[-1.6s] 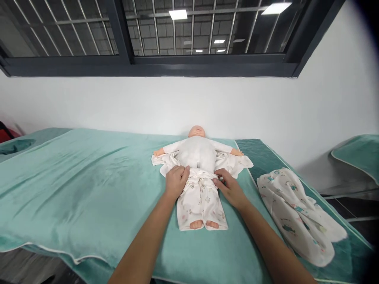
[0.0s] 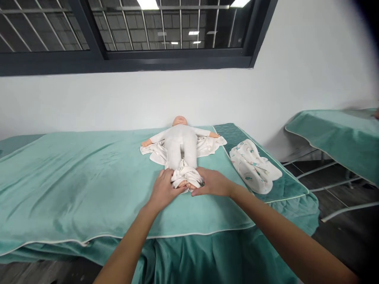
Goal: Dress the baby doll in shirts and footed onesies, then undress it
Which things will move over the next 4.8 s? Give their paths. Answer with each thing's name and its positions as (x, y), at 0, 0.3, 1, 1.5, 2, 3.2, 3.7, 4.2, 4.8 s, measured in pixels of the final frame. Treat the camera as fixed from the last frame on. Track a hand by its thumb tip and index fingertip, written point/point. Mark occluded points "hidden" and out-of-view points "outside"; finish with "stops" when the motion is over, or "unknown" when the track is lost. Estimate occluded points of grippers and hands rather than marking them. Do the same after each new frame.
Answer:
baby doll with white cloth body: (181, 138) (181, 138) (181, 138) (181, 138) (181, 138) (150, 143) (120, 149) (119, 146) (118, 144)
white floral baby pants: (187, 177) (186, 182) (168, 158) (170, 135) (157, 185) (172, 198) (172, 198) (172, 198) (158, 187)
white floral baby shirt: (205, 146) (205, 146) (205, 146) (205, 146) (205, 146) (205, 146) (205, 146) (205, 146) (186, 149)
left hand: (185, 186)/(177, 177) (177, 194)/(175, 182) (101, 85)/(95, 104) (110, 66)/(92, 77) (146, 161)/(146, 151) unknown
right hand: (192, 188)/(192, 177) (197, 192)/(192, 184) (187, 44)/(217, 61) unknown

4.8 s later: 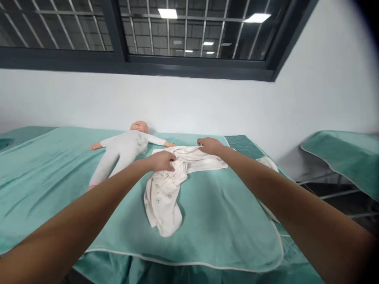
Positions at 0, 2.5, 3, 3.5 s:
right hand: (201, 149)/(199, 147) (201, 210)/(194, 207) unknown

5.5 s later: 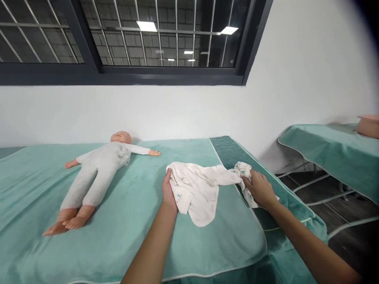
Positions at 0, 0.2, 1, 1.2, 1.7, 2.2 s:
white baby shirt with teal print: (197, 189) (197, 188) (177, 172) (186, 174) (192, 203) (192, 207)
white baby pants with teal print: (246, 181) (246, 180) (256, 187) stops
left hand: (174, 169)/(184, 167) (178, 164)/(183, 165) (147, 138)/(150, 140) (135, 145)/(142, 148) (156, 170)/(152, 172) (175, 188)/(175, 183)
right hand: (243, 177)/(246, 174) (244, 177)/(247, 173) (215, 153)/(208, 152) (227, 155)/(221, 153) (221, 158)/(216, 157) (197, 183)/(199, 179)

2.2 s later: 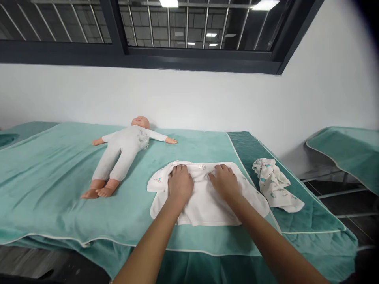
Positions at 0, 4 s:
white baby shirt with teal print: (204, 195) (198, 166)
right hand: (212, 173)/(214, 170) (202, 150)/(202, 146)

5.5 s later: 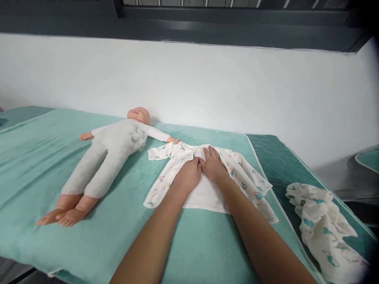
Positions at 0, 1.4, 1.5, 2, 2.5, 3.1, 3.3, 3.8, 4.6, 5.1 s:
left hand: (202, 164)/(204, 165) (147, 157)/(148, 149) (147, 157)/(149, 151) (166, 165)/(170, 157) (167, 169)/(169, 170) (162, 210)/(175, 200) (173, 205)/(178, 200) (188, 209)/(190, 204) (151, 195)/(147, 187) (162, 199)/(166, 194)
right hand: (200, 158)/(204, 148) (193, 165)/(187, 161) (196, 162)/(189, 160) (201, 158)/(199, 154) (201, 162)/(198, 156) (199, 163)/(199, 158) (199, 158)/(199, 153) (200, 161)/(198, 155) (182, 156)/(178, 149) (178, 161)/(175, 154)

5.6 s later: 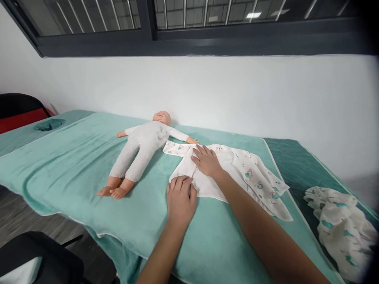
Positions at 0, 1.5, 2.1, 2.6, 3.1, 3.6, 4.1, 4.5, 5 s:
left hand: (191, 185)/(194, 181) (192, 182)/(194, 182) (192, 181)/(195, 182) (193, 181)/(195, 182) (192, 182)/(195, 182) (206, 188)/(208, 184) (256, 175)/(250, 169) (258, 169)/(260, 163) (253, 168)/(253, 162)
right hand: (193, 157)/(193, 149) (282, 167)/(290, 167) (292, 162)/(293, 157) (295, 170)/(288, 156) unknown

